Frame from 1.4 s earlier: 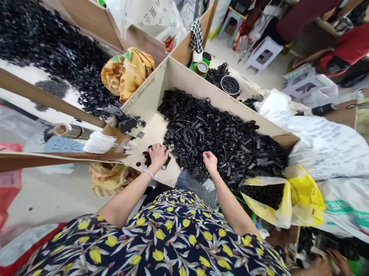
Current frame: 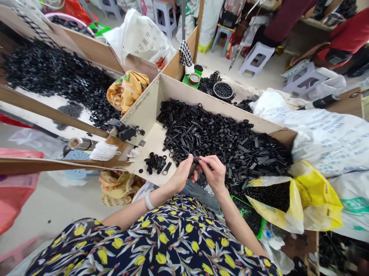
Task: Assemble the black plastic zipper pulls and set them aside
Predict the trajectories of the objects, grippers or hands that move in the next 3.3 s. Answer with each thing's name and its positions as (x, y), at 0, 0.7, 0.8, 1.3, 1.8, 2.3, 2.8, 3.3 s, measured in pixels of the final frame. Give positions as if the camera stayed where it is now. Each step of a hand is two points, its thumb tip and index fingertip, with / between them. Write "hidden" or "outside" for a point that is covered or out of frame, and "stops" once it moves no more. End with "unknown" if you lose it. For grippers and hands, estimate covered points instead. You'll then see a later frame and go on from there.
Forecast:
black plastic zipper pull: (193, 166) (188, 168) (171, 157) (169, 161) (167, 166) stops
black plastic zipper pull: hidden hidden hidden hidden (205, 137) (202, 165) (198, 170) (185, 166)
left hand: (194, 154)/(200, 165) (186, 166)/(189, 166) (173, 160)/(175, 158) (192, 142)/(197, 139) (203, 140)/(207, 138) (206, 156)/(209, 162) (206, 172)/(206, 174) (187, 168)/(190, 168)
right hand: (202, 162)/(199, 159) (192, 165)/(190, 163) (198, 150)/(196, 150) (206, 144)/(206, 144) (216, 146)/(216, 144) (211, 163)/(212, 154) (205, 176)/(204, 167) (188, 167)/(184, 161)

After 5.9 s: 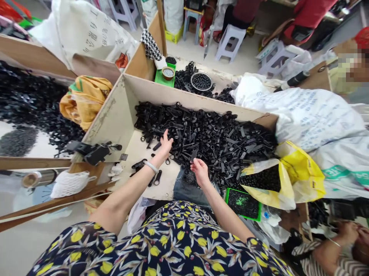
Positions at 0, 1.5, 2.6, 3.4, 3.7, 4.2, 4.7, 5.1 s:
black plastic zipper pull: hidden (184, 169) (188, 207) (181, 187) (162, 179) (159, 185) stops
left hand: (175, 139)/(171, 130) (183, 179)/(190, 169) (198, 221)/(201, 213) (178, 191)/(181, 187) (163, 185)/(163, 177) (147, 169)/(147, 167) (147, 172)/(148, 168) (147, 182)/(147, 179)
right hand: (195, 159)/(194, 161) (193, 172)/(186, 165) (199, 223)/(190, 215) (183, 190)/(180, 187) (184, 186)/(184, 182) (182, 187)/(183, 187) (159, 172)/(158, 171) (165, 172)/(166, 173)

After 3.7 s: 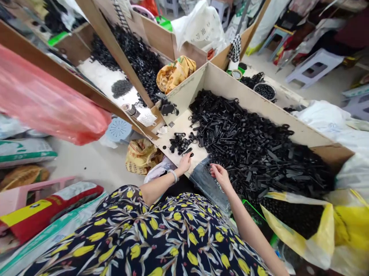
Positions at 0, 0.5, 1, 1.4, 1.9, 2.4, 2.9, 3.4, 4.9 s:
black plastic zipper pull: hidden hidden hidden (193, 152) (203, 156) (210, 153) (218, 149) (224, 152) (233, 154)
left hand: (191, 159)/(194, 154) (185, 141)/(185, 140) (183, 143)/(185, 141) (179, 151)/(180, 149) (176, 140)/(174, 138) (183, 137)/(183, 137) (226, 145)/(225, 147) (227, 143)/(232, 150) (237, 160)/(240, 157)
right hand: (213, 166)/(211, 166) (206, 169)/(205, 171) (190, 149)/(190, 149) (195, 152)/(195, 153) (207, 159)/(207, 163) unknown

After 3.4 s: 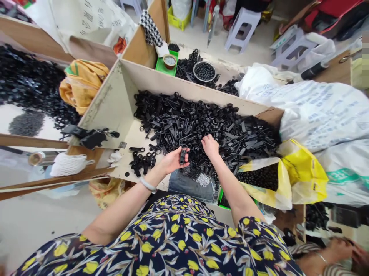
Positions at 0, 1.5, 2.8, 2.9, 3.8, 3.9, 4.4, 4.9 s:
black plastic zipper pull: (183, 156) (169, 171) (152, 169) (152, 165) hidden hidden hidden (154, 173)
black plastic zipper pull: hidden hidden hidden hidden (175, 156) (179, 159) (174, 166) (164, 176)
left hand: (182, 147)/(189, 151) (188, 172)/(191, 164) (162, 169)/(164, 164) (162, 165)/(161, 159) (177, 145)/(177, 145) (182, 147)/(182, 146) (187, 170)/(188, 163) (184, 173)/(188, 170)
right hand: (202, 140)/(202, 140) (192, 166)/(186, 161) (183, 174)/(183, 172) (186, 172)/(185, 170) (210, 130)/(213, 129) (209, 132)/(211, 130) (188, 161)/(183, 158) (188, 173)/(183, 168)

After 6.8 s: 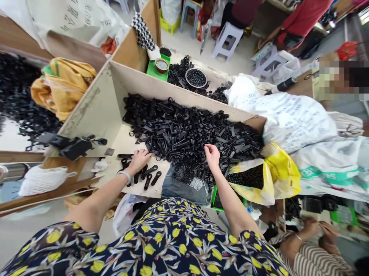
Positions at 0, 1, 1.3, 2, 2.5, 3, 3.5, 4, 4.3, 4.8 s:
black plastic zipper pull: hidden (175, 174) (177, 172) (154, 171) (155, 178) stops
black plastic zipper pull: hidden hidden hidden hidden hidden (140, 146) (178, 160) (178, 171) (177, 172) (172, 180)
left hand: (150, 158)/(152, 158) (179, 162)/(182, 168) (181, 173)/(183, 174) (155, 173)/(156, 167) (146, 155)/(146, 153) (144, 149)/(144, 149) (181, 165)/(181, 158) (178, 176)/(181, 170) (179, 178)/(179, 175) (174, 183)/(175, 179)
right hand: (205, 146)/(204, 146) (181, 171)/(179, 162) (182, 179)/(177, 171) (184, 168)/(183, 166) (203, 152)/(201, 153) (207, 127)/(206, 128) (182, 165)/(180, 154) (182, 176)/(180, 167) (182, 178)/(178, 169) (178, 181)/(172, 173)

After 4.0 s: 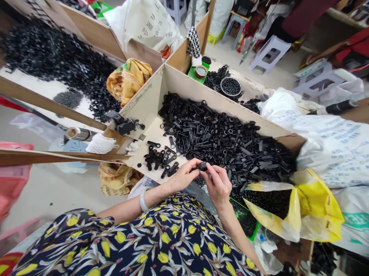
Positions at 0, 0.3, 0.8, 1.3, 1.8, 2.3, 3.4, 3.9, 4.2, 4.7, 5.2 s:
black plastic zipper pull: (202, 166) (201, 167) (194, 173) (188, 172) (192, 169) (187, 165) (175, 171) hidden hidden hidden hidden
black plastic zipper pull: hidden hidden hidden hidden hidden hidden (172, 138) (191, 156) (206, 159) (200, 166) (201, 175)
left hand: (202, 172)/(205, 167) (202, 173)/(202, 170) (197, 176)/(198, 173) (193, 173)/(193, 173) (193, 171)/(197, 169) (185, 168)/(188, 168) (173, 142)/(172, 140) (197, 150)/(200, 151) (206, 158)/(209, 156) (199, 172)/(204, 165) (205, 178)/(205, 180)
right hand: (205, 173)/(206, 163) (204, 175)/(204, 165) (201, 175)/(197, 167) (194, 177)/(192, 168) (198, 175)/(195, 171) (201, 171)/(202, 166) (224, 145)/(226, 145) (226, 149)/(225, 146) (218, 159)/(214, 155) (207, 168)/(205, 165) (205, 179)/(202, 175)

